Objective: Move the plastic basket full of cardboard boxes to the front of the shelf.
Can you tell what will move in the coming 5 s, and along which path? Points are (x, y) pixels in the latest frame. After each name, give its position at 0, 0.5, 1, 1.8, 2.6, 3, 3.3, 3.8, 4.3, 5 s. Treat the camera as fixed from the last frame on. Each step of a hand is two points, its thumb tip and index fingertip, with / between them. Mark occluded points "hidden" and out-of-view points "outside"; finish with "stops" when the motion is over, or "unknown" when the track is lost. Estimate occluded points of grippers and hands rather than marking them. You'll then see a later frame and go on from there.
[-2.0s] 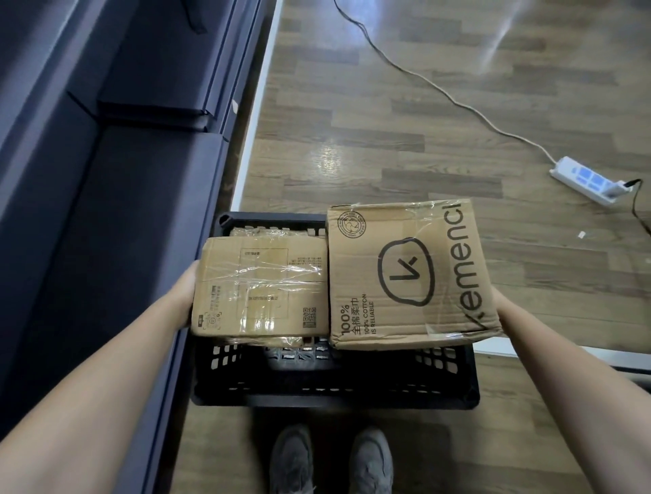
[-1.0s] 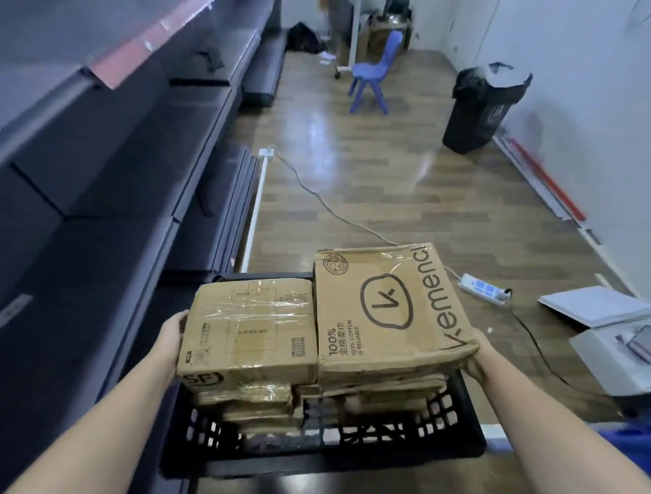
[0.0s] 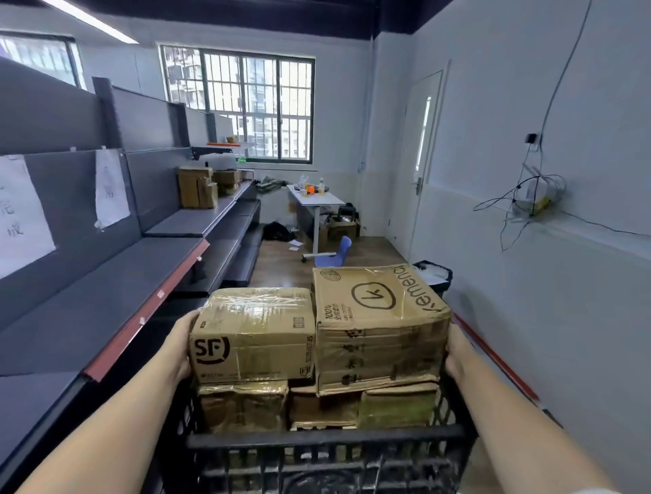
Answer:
black plastic basket: (325, 448) (320, 351) (308, 286) (307, 238) (293, 223) (291, 219) (284, 221) (277, 221) (276, 221) (281, 230)
large Kemenci cardboard box: (379, 324) (361, 263) (342, 226) (324, 197) (305, 191) (292, 190) (281, 192) (271, 193) (262, 195) (264, 204)
SF logo cardboard box: (254, 332) (275, 260) (279, 214) (286, 188) (278, 183) (275, 185) (267, 189) (261, 191) (261, 198) (266, 209)
cardboard box with yellow-green tape: (398, 407) (375, 323) (348, 272) (331, 226) (311, 213) (302, 208) (293, 209) (282, 209) (275, 207) (277, 216)
brown box with red-marked label: (323, 409) (322, 317) (309, 260) (306, 218) (293, 207) (289, 205) (282, 207) (274, 208) (272, 209) (276, 219)
left hand: (209, 309)/(217, 317) (240, 246)/(244, 251) (254, 207)/(257, 210) (264, 191)/(264, 194) (259, 187)/(259, 189) (254, 193)/(255, 194) (249, 196)/(249, 198) (246, 197)/(245, 199) (254, 201)/(253, 205) (262, 213)/(263, 212)
right hand: (434, 325)/(423, 325) (397, 263)/(392, 266) (366, 227)/(364, 231) (341, 195)/(338, 195) (320, 190)/(318, 188) (307, 186)/(306, 185) (296, 189)/(293, 189) (283, 190)/(280, 192) (268, 193)/(265, 197) (268, 205)/(267, 204)

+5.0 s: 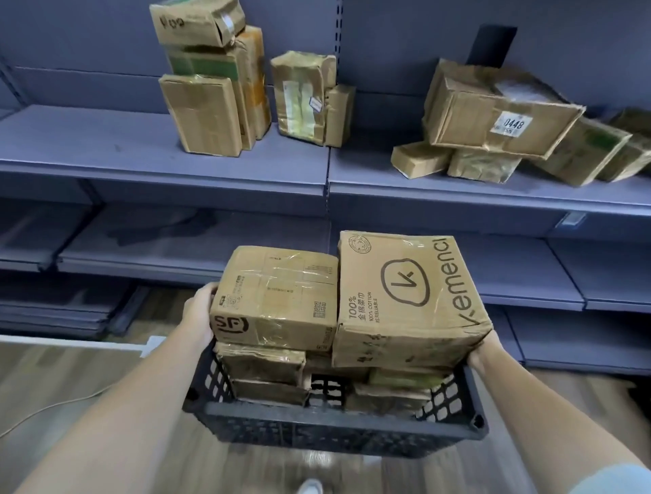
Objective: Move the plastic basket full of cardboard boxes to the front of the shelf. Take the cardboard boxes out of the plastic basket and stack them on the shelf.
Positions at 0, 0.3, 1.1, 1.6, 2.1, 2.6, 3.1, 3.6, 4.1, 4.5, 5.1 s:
black plastic basket: (331, 407) (342, 413) (345, 431) (343, 430) (342, 432) (349, 417) stops
large Kemenci cardboard box: (407, 295) (408, 319) (392, 366) (387, 368) (382, 371) (379, 378) (379, 381) (382, 374) (381, 322) (370, 287) (370, 272)
SF logo cardboard box: (276, 297) (294, 320) (312, 367) (311, 371) (309, 376) (316, 382) stops
cardboard box with yellow-green tape: (407, 379) (406, 387) (384, 419) (378, 419) (379, 421) (387, 437) stops
brown box with red-marked label: (331, 369) (338, 377) hidden hidden hidden (353, 384) stops
small box with blue print: (387, 401) (392, 402) (377, 427) (372, 425) (373, 428) (377, 430) stops
left hand: (220, 286)/(226, 289) (244, 311)/(250, 315) (277, 358)/(284, 362) (277, 364)/(284, 366) (274, 369)/(283, 373) (294, 361)/(285, 352) (346, 373)/(341, 375) (352, 370)/(351, 360) (361, 340)/(347, 313) (351, 290)/(340, 274) (354, 299)/(344, 285)
right hand: (476, 322)/(458, 314) (466, 343)/(453, 335) (432, 383)/(423, 377) (426, 384)/(416, 380) (420, 385)/(411, 385) (416, 374)/(410, 378) (412, 385)/(410, 382) (414, 380)/(407, 374) (411, 333)/(414, 323) (393, 292)/(399, 285) (399, 301)/(408, 291)

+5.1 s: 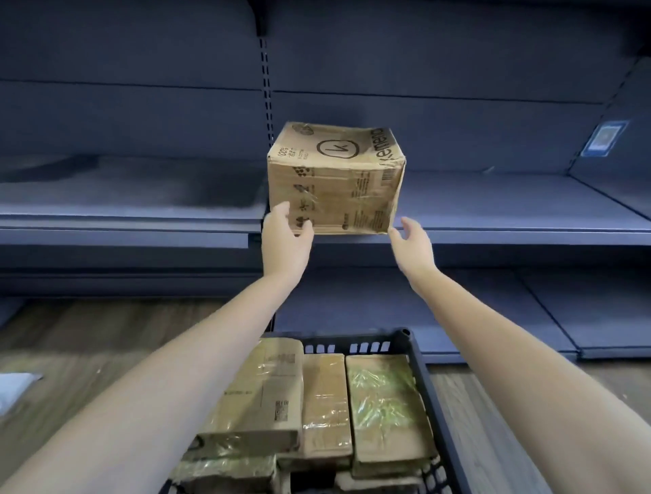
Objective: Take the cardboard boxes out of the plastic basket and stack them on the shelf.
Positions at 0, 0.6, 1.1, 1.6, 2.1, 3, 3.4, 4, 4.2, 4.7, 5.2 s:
cardboard box with yellow-green tape: (389, 410) (389, 410) (386, 412) (386, 401) (388, 411) (393, 383) (395, 321) (356, 105) (343, 115) (339, 119) (339, 119)
left hand: (307, 219)/(289, 200) (244, 387)/(205, 375) (364, 411)/(363, 394) (364, 435)/(358, 422) (366, 401)/(352, 379) (376, 327)/(368, 323) (349, 267)/(343, 265) (305, 84)/(264, 78) (298, 104)/(258, 73) (293, 141)/(261, 97) (372, 391)/(369, 365)
right hand: (392, 226)/(405, 214) (306, 398)/(319, 378) (408, 425)/(414, 420) (389, 417)/(421, 411) (397, 436)/(397, 457) (402, 414)/(389, 433) (426, 323)/(425, 338) (418, 90)/(417, 107) (398, 113)/(409, 109) (404, 151)/(431, 120) (385, 393)/(382, 380)

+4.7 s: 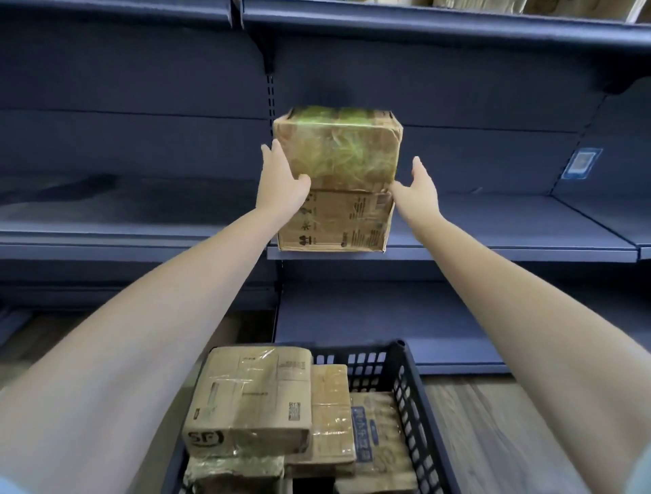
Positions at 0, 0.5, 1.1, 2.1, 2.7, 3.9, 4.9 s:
SF logo cardboard box: (251, 399) (251, 399) (255, 402) (301, 357) (307, 361) (244, 399) (238, 418)
brown box with red-marked label: (329, 416) (329, 416) (329, 416) (329, 416) (329, 416) (329, 416) (345, 407)
left hand: (299, 173)/(272, 135) (369, 396)/(366, 372) (269, 376)/(239, 366) (244, 334)/(248, 345) (251, 338)/(251, 339) (234, 378)/(223, 359) (348, 418)/(320, 386)
right hand: (395, 182)/(418, 155) (380, 399)/(378, 387) (301, 389)/(304, 385) (368, 344)/(353, 348) (351, 371)/(376, 350) (280, 421)/(288, 394) (377, 438)/(373, 427)

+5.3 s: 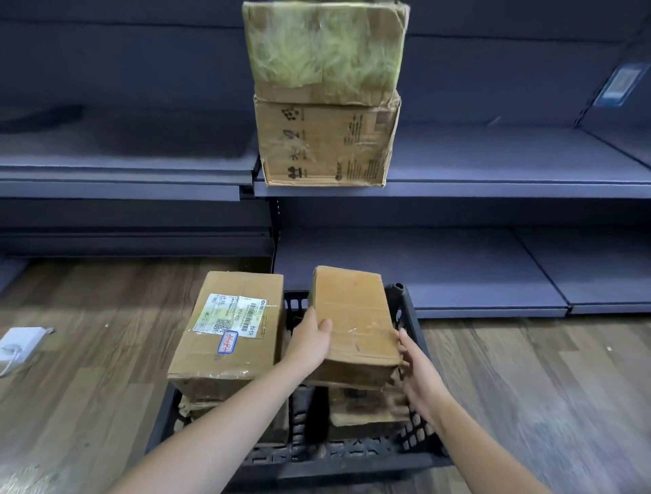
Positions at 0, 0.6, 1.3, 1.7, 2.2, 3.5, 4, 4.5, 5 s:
brown box with red-marked label: (351, 324) (337, 337) (332, 329) (231, 302) (204, 320) (218, 309) stops
small box with blue print: (366, 407) (366, 407) (366, 407) (366, 407) (366, 407) (362, 368) (359, 360) (351, 348) (370, 343)
left hand: (327, 316)/(319, 305) (305, 265)/(298, 277) (290, 258)/(266, 253) (218, 268)/(217, 242) (198, 300)/(191, 281) (346, 397)/(342, 395) (345, 385)/(351, 368) (323, 352)/(306, 356) (332, 350)/(332, 340)
right hand: (393, 332)/(378, 335) (370, 328)/(385, 276) (380, 296)/(380, 248) (296, 274)/(308, 266) (250, 308)/(250, 293) (369, 387)/(371, 391) (380, 376)/(381, 365) (396, 366)/(385, 357) (422, 342)/(408, 328)

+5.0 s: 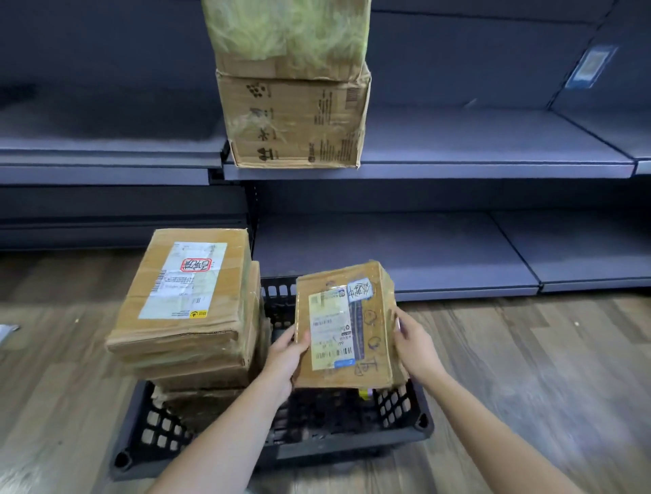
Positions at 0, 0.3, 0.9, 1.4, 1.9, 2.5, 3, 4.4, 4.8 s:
SF logo cardboard box: (214, 372) (214, 372) (214, 372) (214, 372) (214, 372) (214, 372) (214, 372) (185, 385) (215, 372)
brown box with red-marked label: (188, 297) (188, 297) (188, 297) (188, 297) (188, 297) (188, 297) (188, 297) (191, 294) (222, 282)
small box with blue print: (346, 326) (367, 339) (367, 344) (361, 298) (339, 338) (338, 352) (337, 350) (305, 391) (305, 391)
left hand: (308, 335)/(309, 325) (329, 312)/(331, 291) (353, 306)/(360, 281) (350, 319)/(297, 283) (312, 339)/(290, 307) (309, 363)/(298, 330) (316, 372)/(303, 333) (129, 269)/(166, 297) (152, 256)/(195, 277)
right hand: (397, 323)/(384, 309) (380, 292)/(381, 255) (401, 303)/(399, 285) (415, 322)/(423, 317) (367, 355)/(372, 329) (338, 377)/(365, 347) (339, 381)/(366, 346) (227, 265)/(216, 311) (276, 254)/(237, 301)

